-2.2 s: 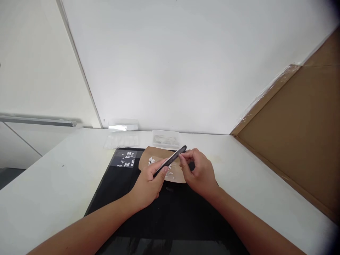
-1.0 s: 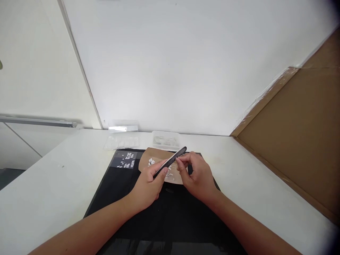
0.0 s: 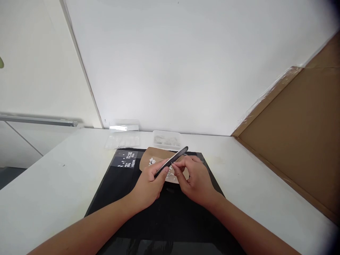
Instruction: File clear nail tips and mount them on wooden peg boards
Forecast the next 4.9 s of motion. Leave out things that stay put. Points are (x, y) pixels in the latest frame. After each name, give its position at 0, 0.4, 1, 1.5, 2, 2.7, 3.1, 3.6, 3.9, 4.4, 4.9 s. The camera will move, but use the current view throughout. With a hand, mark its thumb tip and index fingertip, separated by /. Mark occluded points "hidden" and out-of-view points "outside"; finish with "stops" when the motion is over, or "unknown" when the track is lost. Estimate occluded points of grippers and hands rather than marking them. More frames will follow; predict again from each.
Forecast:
clear nail tip: (173, 164) (176, 161) (174, 163) (179, 157) (181, 155) (176, 159) (175, 161) (172, 165) (174, 162) (171, 165) (175, 160)
left hand: (171, 166)/(171, 158) (171, 166)/(171, 158) (171, 166)/(171, 158) (171, 166)/(170, 157) (171, 167)/(171, 157) (171, 166)/(171, 157) (171, 166)/(171, 158) (171, 166)/(173, 159) (171, 166)/(172, 159) (171, 166)/(172, 159) (169, 168)/(169, 165)
right hand: (174, 166)/(176, 169) (178, 162)/(180, 165) (176, 164)/(178, 166) (179, 160)/(182, 163) (181, 157)/(183, 161) (177, 162)/(179, 165) (176, 163)/(178, 167) (174, 167)/(176, 170) (175, 165)/(177, 167) (174, 167)/(176, 170) (176, 163)/(178, 165)

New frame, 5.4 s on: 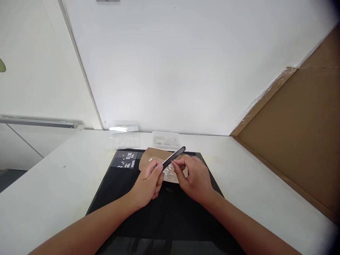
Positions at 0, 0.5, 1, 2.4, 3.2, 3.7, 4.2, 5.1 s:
clear nail tip: (173, 161) (174, 160) (177, 158) (182, 153) (177, 158) (176, 156) (174, 160) (172, 162)
left hand: (165, 163)/(160, 173) (165, 161)/(160, 173) (165, 161)/(161, 172) (164, 164)/(169, 156) (166, 172)/(173, 159) (165, 169)/(166, 152) (167, 171)/(170, 157) (166, 171)/(170, 158)
right hand: (174, 164)/(176, 168) (175, 162)/(177, 166) (178, 160)/(179, 163) (183, 154)/(185, 157) (178, 160)/(179, 161) (178, 161)/(178, 161) (175, 163)/(176, 164) (174, 164)/(175, 166)

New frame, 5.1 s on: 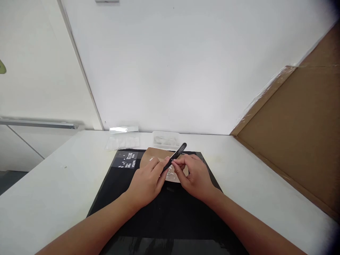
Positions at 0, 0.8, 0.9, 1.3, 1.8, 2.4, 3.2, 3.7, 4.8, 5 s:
black curved nail file: (172, 159) (172, 159) (172, 159) (172, 159) (172, 159) (165, 154) (137, 145) (126, 142) (133, 139) (132, 140)
clear nail tip: (173, 161) (171, 163) (173, 160) (176, 158) (175, 158) (194, 145) hidden hidden hidden hidden
left hand: (167, 171)/(170, 157) (167, 170)/(171, 158) (167, 171)/(170, 158) (167, 171)/(170, 158) (167, 171)/(170, 158) (162, 164)/(165, 154) (139, 150)/(136, 153) (135, 149)/(127, 146) (137, 144)/(132, 142) (137, 145)/(132, 142)
right hand: (175, 163)/(176, 165) (173, 164)/(175, 167) (175, 163)/(176, 165) (176, 160)/(178, 163) (175, 162)/(177, 165) (196, 144)/(197, 148) (289, 187)/(272, 174) (240, 140)/(223, 136) (232, 145)/(215, 141) (232, 145)/(214, 141)

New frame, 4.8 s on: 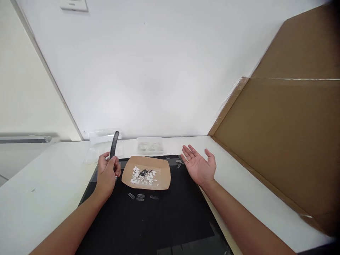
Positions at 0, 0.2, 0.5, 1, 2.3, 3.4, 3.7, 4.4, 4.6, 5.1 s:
black curved nail file: (113, 151) (112, 152) (114, 155) (118, 152) (112, 152) (123, 153) (121, 152) (116, 149) (112, 149) (111, 153)
left hand: (117, 156)/(112, 154) (117, 157)/(112, 154) (118, 160)/(114, 158) (122, 160)/(117, 158) (114, 159)/(111, 159) (122, 160)/(122, 160) unknown
right hand: (206, 148)/(193, 145) (206, 148)/(192, 145) (202, 149)/(189, 146) (195, 149)/(182, 147) (183, 151)/(182, 157) (179, 155)/(178, 157) (178, 155)/(178, 162) (194, 157)/(197, 159) (193, 158)/(197, 160) (189, 158)/(192, 160)

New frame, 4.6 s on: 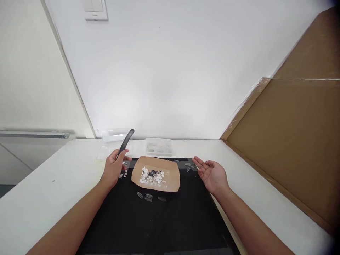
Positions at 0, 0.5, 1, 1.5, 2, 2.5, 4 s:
black curved nail file: (123, 147) (122, 151) (125, 152) (125, 151) (115, 147) (111, 147) (135, 152)
left hand: (127, 150)/(128, 152) (124, 154)/(127, 153) (128, 156)/(129, 156) (127, 155)/(129, 155) (120, 151)/(121, 151) (114, 150)/(117, 150) (133, 160)/(134, 161)
right hand: (204, 162)/(208, 164) (200, 162)/(203, 164) (197, 162)/(198, 165) (197, 161)/(197, 164) (195, 161)/(196, 165) (203, 160)/(204, 162) (185, 161)/(186, 163)

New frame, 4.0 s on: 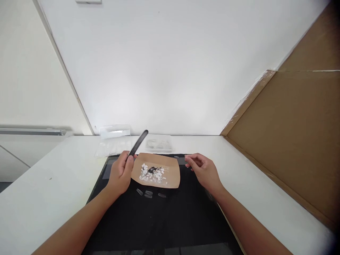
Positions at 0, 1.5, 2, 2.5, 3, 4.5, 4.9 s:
black curved nail file: (134, 149) (157, 164) (157, 166) (157, 166) (158, 166) stops
clear nail tip: (185, 157) (171, 166) (166, 162) (166, 162) (164, 164) (158, 172) (159, 173)
left hand: (132, 156)/(134, 158) (152, 173)/(155, 176) (154, 171)/(162, 167) (155, 172)/(163, 165) (155, 172)/(162, 168) (156, 175)/(161, 180) (156, 176)/(161, 180)
right hand: (186, 157)/(187, 159) (174, 165)/(173, 170) (168, 163)/(170, 167) (167, 165)/(169, 168) (166, 164)/(167, 167) (161, 173)/(162, 175) (162, 172)/(162, 174)

